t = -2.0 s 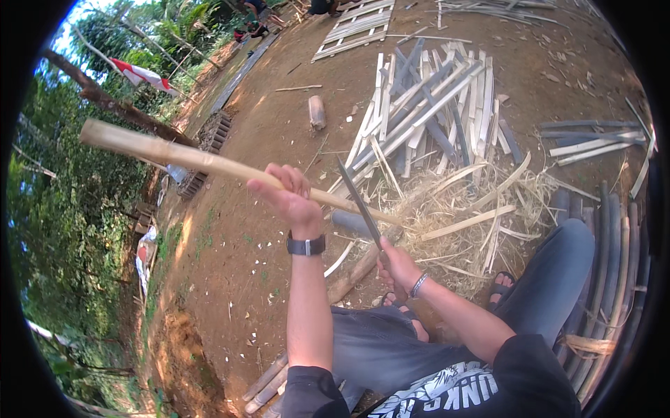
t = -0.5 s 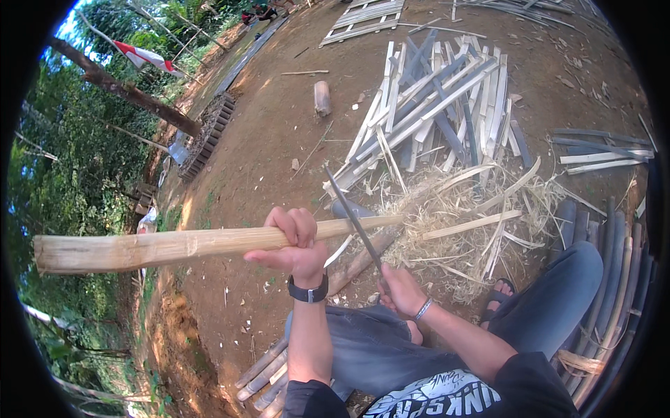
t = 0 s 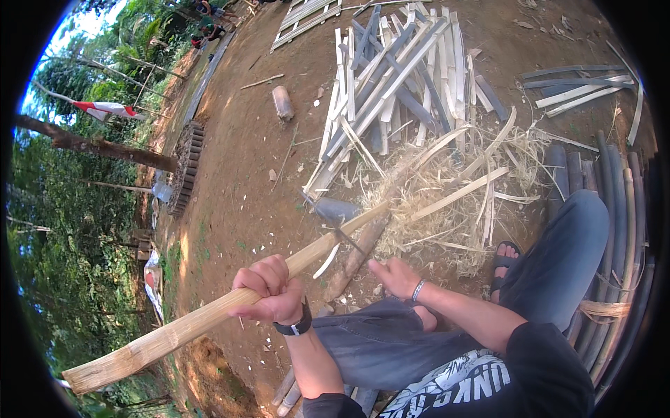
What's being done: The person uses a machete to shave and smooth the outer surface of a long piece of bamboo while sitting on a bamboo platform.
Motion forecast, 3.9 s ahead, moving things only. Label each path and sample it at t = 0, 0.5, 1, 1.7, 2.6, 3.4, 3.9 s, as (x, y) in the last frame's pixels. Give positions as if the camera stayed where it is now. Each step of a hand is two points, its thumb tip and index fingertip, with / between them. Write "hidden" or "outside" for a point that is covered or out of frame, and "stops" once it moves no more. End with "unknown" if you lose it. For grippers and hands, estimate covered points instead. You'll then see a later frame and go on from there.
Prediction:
long pale bamboo strip: (232, 304) (289, 268) (286, 264) (282, 260) (278, 269) (276, 267) (288, 259)
machete: (341, 233) (342, 235) (335, 228) (347, 223) (321, 243) (352, 224) (360, 221)
left hand: (223, 314)/(261, 293) (227, 289)/(258, 298) (225, 288)/(255, 298) (215, 289)/(246, 299) (206, 291)/(238, 301) (208, 291)/(242, 297) (208, 287)/(243, 293)
right hand: (366, 265)/(391, 288) (371, 269)/(392, 289) (364, 265)/(385, 288) (366, 258)/(380, 287) (350, 269)/(369, 298) (372, 249)/(387, 272) (376, 247)/(385, 273)

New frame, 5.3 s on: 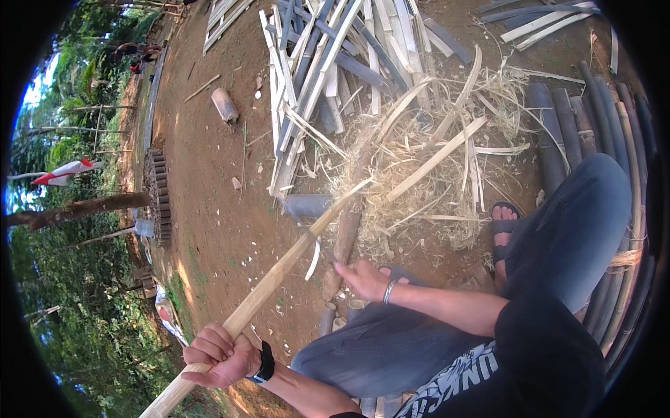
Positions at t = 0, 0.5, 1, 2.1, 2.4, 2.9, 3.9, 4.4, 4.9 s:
long pale bamboo strip: (254, 300) (256, 296) (259, 286) (245, 305) (244, 307) (241, 311) (249, 301) (253, 295) (255, 292)
machete: (316, 238) (317, 235) (339, 204) (301, 247) (301, 249) (295, 261) (336, 219) (342, 212) (350, 206)
left hand: (181, 372)/(214, 360) (178, 376)/(210, 364) (175, 373)/(206, 357) (174, 374)/(208, 364) (175, 368)/(209, 362) (170, 363)/(203, 358) (168, 370)/(205, 361) (166, 370)/(202, 358) (165, 369)/(201, 355)
right hand: (340, 261)/(364, 280) (344, 259)/(373, 265) (362, 232)/(383, 248) (330, 274)/(366, 288) (331, 280)/(367, 295) (330, 288)/(365, 301) (348, 242)/(370, 261) (355, 238)/(379, 254) (360, 227)/(380, 245)

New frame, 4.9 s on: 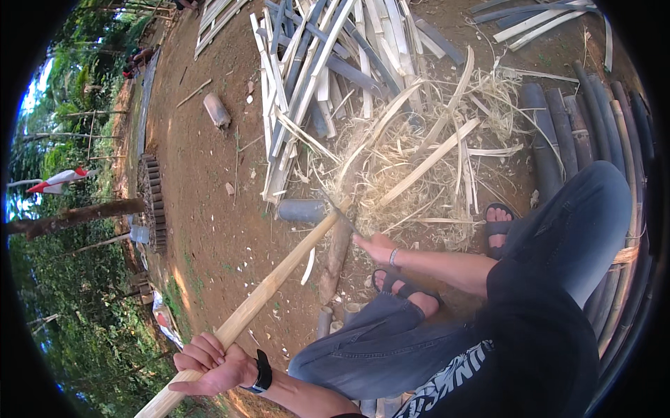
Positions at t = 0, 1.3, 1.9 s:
machete: (341, 214) (289, 270) (307, 251)
right hand: (353, 235)/(374, 252) (332, 284)/(360, 283) (346, 262)/(374, 265)

